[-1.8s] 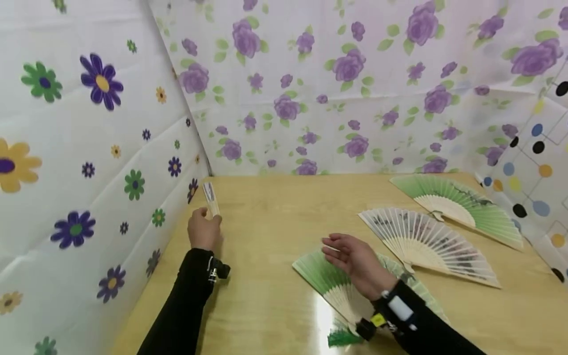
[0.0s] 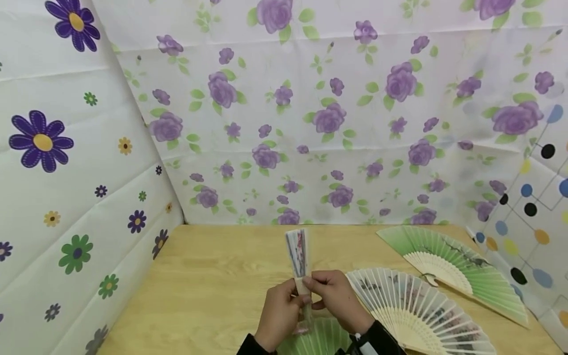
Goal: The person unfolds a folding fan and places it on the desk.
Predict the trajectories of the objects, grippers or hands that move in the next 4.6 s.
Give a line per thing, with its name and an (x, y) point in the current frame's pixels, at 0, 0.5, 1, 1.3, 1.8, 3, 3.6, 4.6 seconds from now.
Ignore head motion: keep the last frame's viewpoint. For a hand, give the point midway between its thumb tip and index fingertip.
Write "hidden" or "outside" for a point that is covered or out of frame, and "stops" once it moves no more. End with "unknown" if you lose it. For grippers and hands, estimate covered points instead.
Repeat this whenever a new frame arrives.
white folding fan with red blossoms and pink tassel: (301, 268) (301, 256) (304, 251) (305, 252) (305, 256) (303, 253) (301, 250) (301, 239)
left hand: (307, 289) (307, 278) (307, 273) (308, 273) (302, 266) (294, 259) (290, 256) (281, 251)
right hand: (301, 280) (305, 268) (315, 264) (313, 263) (308, 268) (311, 264) (315, 259) (321, 253)

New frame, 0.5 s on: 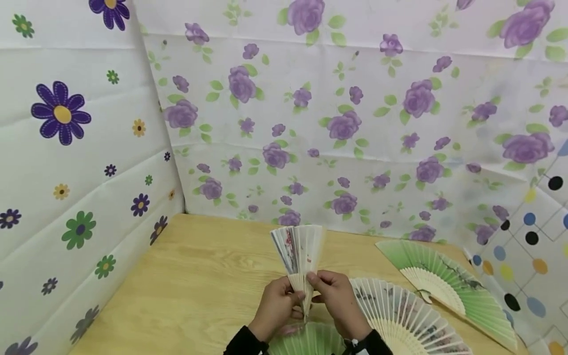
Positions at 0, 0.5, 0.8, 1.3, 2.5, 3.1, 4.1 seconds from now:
white folding fan with red blossoms and pink tassel: (300, 264) (304, 259) (304, 260) (304, 264) (302, 261) (301, 258) (303, 247)
left hand: (303, 286) (304, 282) (304, 282) (300, 274) (293, 266) (289, 262) (281, 256)
right hand: (303, 276) (314, 274) (311, 272) (306, 277) (310, 274) (314, 269) (321, 263)

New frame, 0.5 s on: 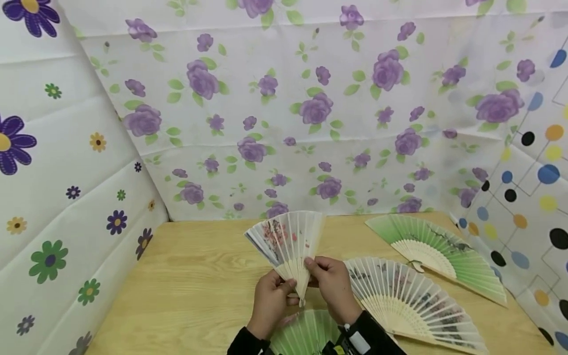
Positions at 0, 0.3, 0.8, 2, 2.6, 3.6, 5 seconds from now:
white folding fan with red blossoms and pink tassel: (291, 251) (292, 253) (292, 257) (289, 254) (288, 251) (288, 240) (292, 230)
left hand: (294, 274) (295, 274) (289, 267) (280, 261) (276, 257) (267, 252) (263, 249)
right hand: (302, 265) (299, 264) (295, 270) (298, 266) (301, 260) (308, 254) (318, 247)

